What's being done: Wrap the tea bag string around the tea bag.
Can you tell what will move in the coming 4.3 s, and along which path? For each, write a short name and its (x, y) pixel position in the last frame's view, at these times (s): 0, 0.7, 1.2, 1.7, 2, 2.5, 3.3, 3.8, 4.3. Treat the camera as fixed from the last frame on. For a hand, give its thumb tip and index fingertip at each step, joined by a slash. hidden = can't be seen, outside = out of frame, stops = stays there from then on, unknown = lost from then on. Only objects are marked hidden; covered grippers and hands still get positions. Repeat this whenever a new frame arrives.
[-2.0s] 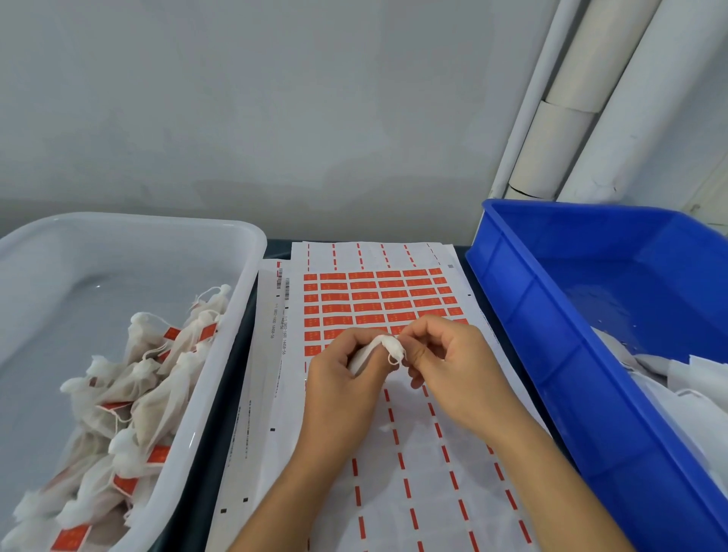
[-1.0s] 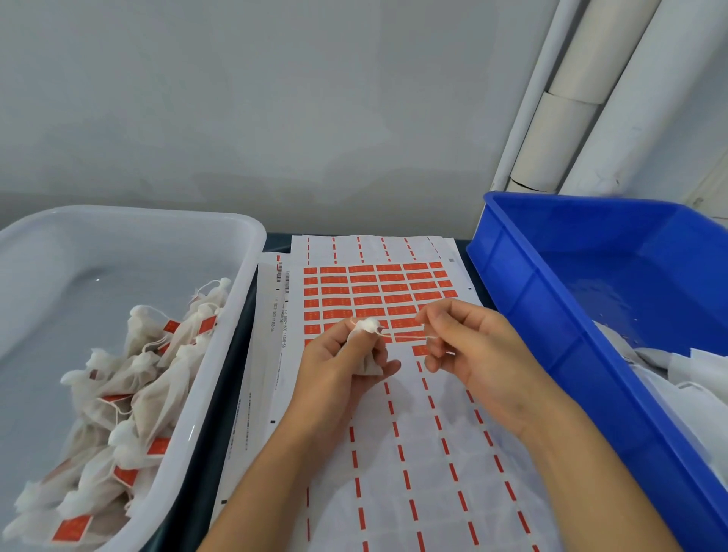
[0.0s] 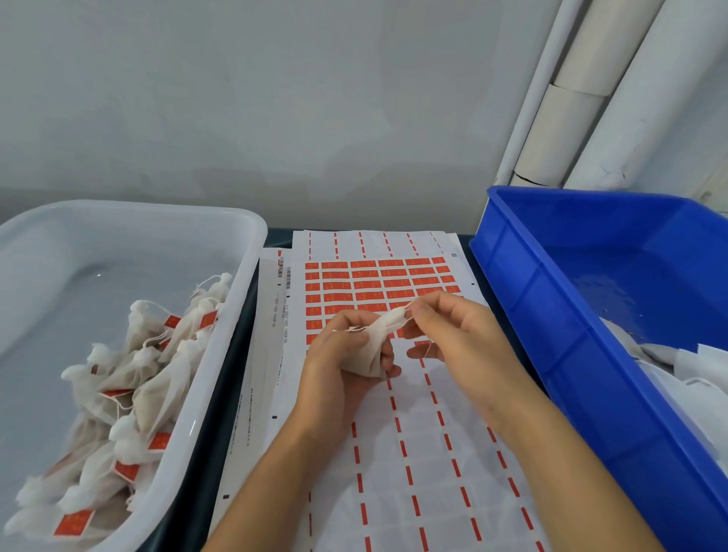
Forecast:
white tea bag with string: (369, 348) (377, 339) (386, 344) (395, 340) (393, 337) (394, 339) (379, 339) (377, 352) (376, 347)
left hand: (372, 338)/(384, 326) (383, 331)/(389, 324) (392, 339)/(394, 338) (393, 324)/(407, 349) (388, 328)/(401, 352) (389, 324)/(409, 341) (385, 320)/(405, 339) (395, 339)/(402, 350) (390, 331)/(397, 336)
right hand: (410, 303)/(401, 310) (404, 300)/(396, 308) (425, 278)/(427, 318) (422, 280)/(421, 297) (400, 315)/(377, 291) (407, 301)/(403, 303) (390, 334)/(391, 328) (387, 323)/(391, 331) (389, 316)/(389, 322)

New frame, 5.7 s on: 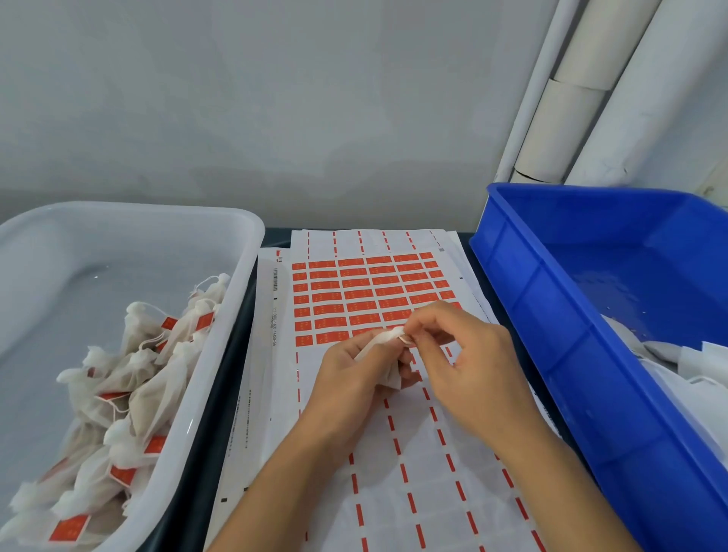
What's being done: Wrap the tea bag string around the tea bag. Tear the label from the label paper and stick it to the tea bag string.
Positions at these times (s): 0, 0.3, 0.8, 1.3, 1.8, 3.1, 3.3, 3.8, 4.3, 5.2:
white tea bag with string: (384, 355) (382, 355) (384, 359) (384, 367) (385, 371) (379, 374) (383, 374) (392, 369) (393, 391) (360, 381)
sheet of red labels: (394, 389) (394, 389) (394, 389) (394, 389) (394, 389) (394, 389) (394, 389) (394, 389) (394, 389) (378, 380)
left hand: (401, 330)/(419, 356) (396, 330)/(420, 352) (396, 333)/(415, 361) (396, 335)/(415, 369) (394, 347)/(410, 357) (383, 343)/(402, 361) (388, 342)/(407, 365) (415, 337)/(429, 352) (409, 343)/(423, 361) (333, 322)/(345, 325)
right hand: (407, 335)/(409, 326) (399, 361)/(400, 335) (402, 362)/(408, 339) (398, 357)/(399, 346) (404, 335)/(402, 331) (432, 323)/(437, 313) (451, 314)/(464, 309) (466, 303)/(479, 299) (448, 307)/(452, 303) (373, 339)/(411, 325)

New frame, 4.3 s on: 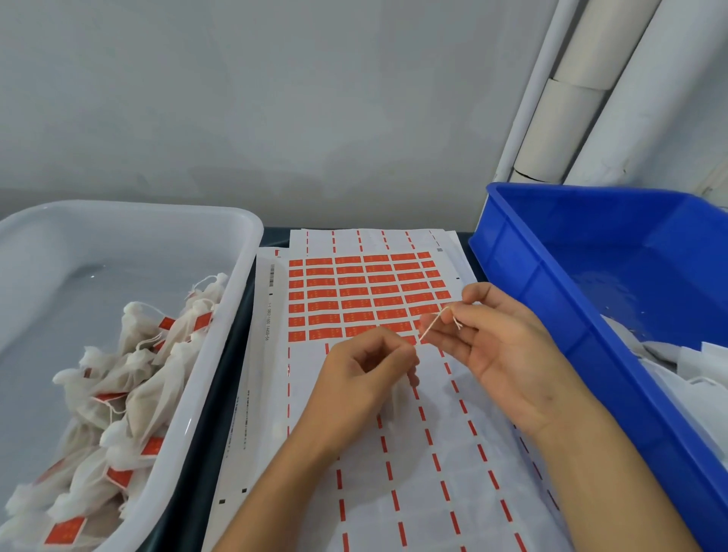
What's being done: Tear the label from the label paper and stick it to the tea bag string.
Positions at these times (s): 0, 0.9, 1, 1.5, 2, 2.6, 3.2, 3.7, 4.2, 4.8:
white tea bag with string: (392, 393) (359, 382) (359, 382) (360, 382) (362, 382) (363, 382) (364, 383) (367, 382) (376, 389) (387, 392)
small red label: hidden (403, 338) (401, 337) (400, 333) (404, 328) (406, 326) (420, 311) (434, 296) (433, 294) (456, 290)
left hand: (408, 343)/(423, 362) (332, 322)/(344, 326) (333, 322)/(344, 325) (333, 324)/(346, 327) (337, 324)/(347, 329) (339, 325)/(350, 329) (343, 322)/(355, 330) (354, 316)/(365, 320) (389, 325)/(401, 332) (392, 337)/(399, 348)
right hand: (448, 308)/(452, 303) (372, 340)/(411, 326) (375, 337)/(409, 326) (393, 326)/(411, 333) (399, 324)/(413, 331) (399, 322)/(414, 328) (416, 320)/(425, 326) (455, 295)/(448, 299) (415, 319)/(426, 294) (445, 306)/(453, 293)

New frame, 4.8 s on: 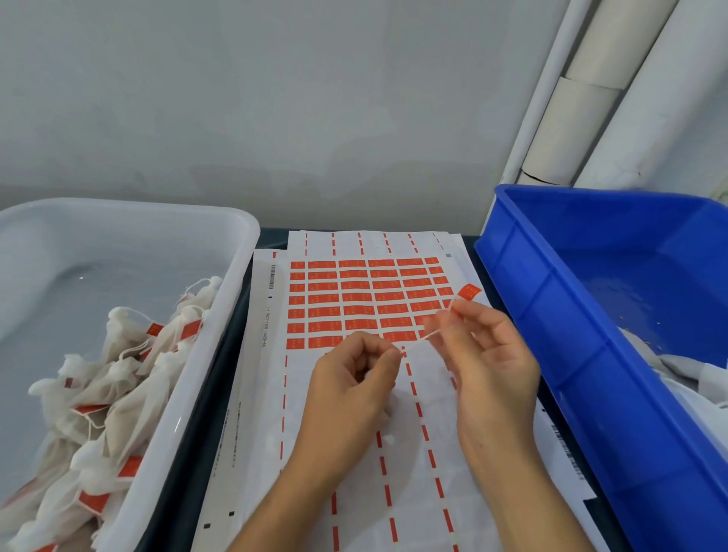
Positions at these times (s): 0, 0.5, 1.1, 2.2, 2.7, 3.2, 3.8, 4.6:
white tea bag with string: (387, 407) (386, 403) (385, 407) (371, 410) (375, 410) (382, 406) (384, 406) (369, 388)
small red label: (463, 299) (426, 335) (410, 344) (390, 342) (392, 345) (396, 348) (401, 348) (409, 358)
left hand: (394, 348)/(401, 360) (388, 340)/(400, 353) (391, 335)/(408, 348) (379, 330)/(399, 343) (380, 331)/(398, 346) (386, 337)/(398, 354) (389, 343)/(401, 354) (413, 357)/(413, 347)
right hand: (451, 317)/(459, 302) (421, 339)/(430, 313) (408, 344)/(405, 340) (401, 349)/(385, 325) (403, 349)/(393, 337) (414, 346)/(400, 336) (405, 349)/(402, 349) (424, 347)/(415, 354)

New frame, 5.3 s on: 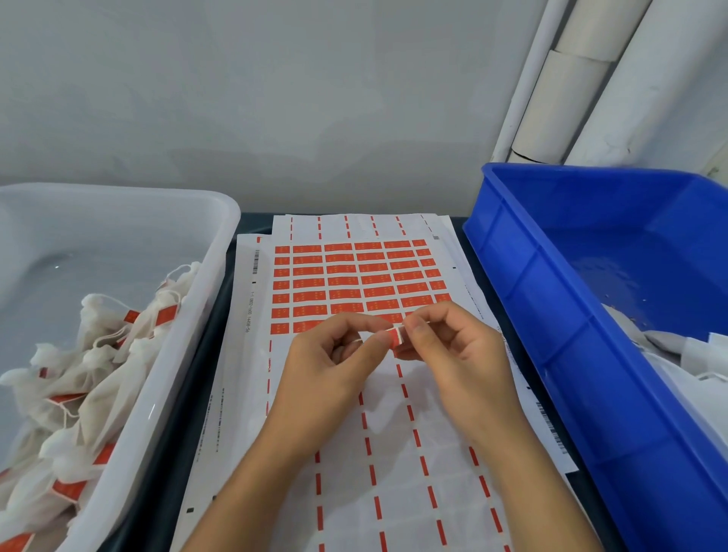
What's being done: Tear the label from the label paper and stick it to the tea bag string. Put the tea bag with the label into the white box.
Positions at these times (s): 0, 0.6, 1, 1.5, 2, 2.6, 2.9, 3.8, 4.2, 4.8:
white tea bag with string: hidden hidden hidden hidden hidden hidden hidden (348, 359) (342, 345) (131, 261)
small red label: (396, 337) (393, 342) (395, 344) (396, 344) (388, 342) (391, 350) (391, 353) (394, 344) (375, 343) hidden
left hand: (384, 327)/(391, 324) (382, 327)/(393, 325) (385, 328)/(394, 324) (387, 329)/(395, 328) (381, 329)/(390, 339) (383, 335)/(390, 344) (384, 338)/(391, 346) (383, 339)/(380, 327) (357, 328)/(352, 326) (116, 254)/(126, 238)
right hand: (410, 319)/(404, 317) (412, 320)/(403, 318) (411, 320)/(403, 320) (411, 320)/(404, 319) (388, 344)/(392, 319) (395, 337)/(390, 339) (393, 341)/(388, 345) (400, 334)/(399, 333) (376, 336)/(377, 329) (153, 270)/(135, 236)

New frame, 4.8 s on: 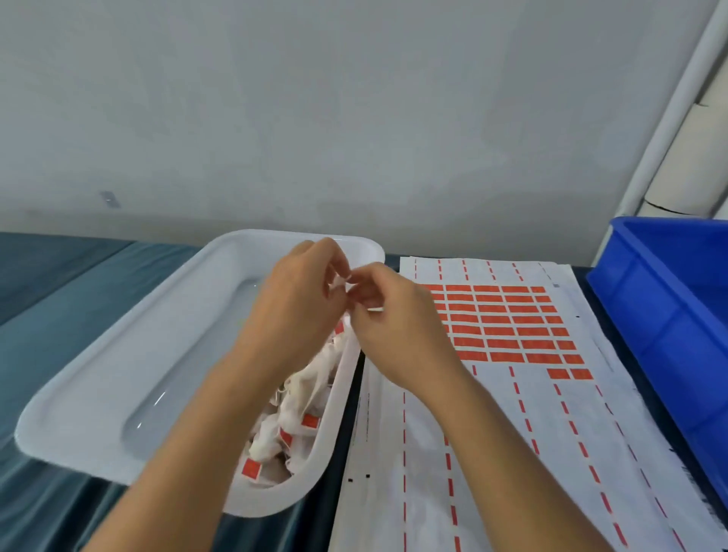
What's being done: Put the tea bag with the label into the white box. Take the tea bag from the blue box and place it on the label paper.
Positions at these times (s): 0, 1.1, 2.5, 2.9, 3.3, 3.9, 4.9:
flat white tea bag: hidden hidden outside outside (488, 347) (490, 381) (496, 386)
left hand: (330, 284)/(341, 274) (538, 356)/(539, 328) (560, 401)/(551, 363) (543, 372)/(539, 344) (506, 344)/(464, 295) (493, 361)/(481, 368) (508, 374)/(496, 384)
right hand: (350, 297)/(342, 273) (546, 327)/(542, 338) outside outside (503, 318)/(494, 328) (515, 348)/(515, 347) (545, 344)/(528, 341)

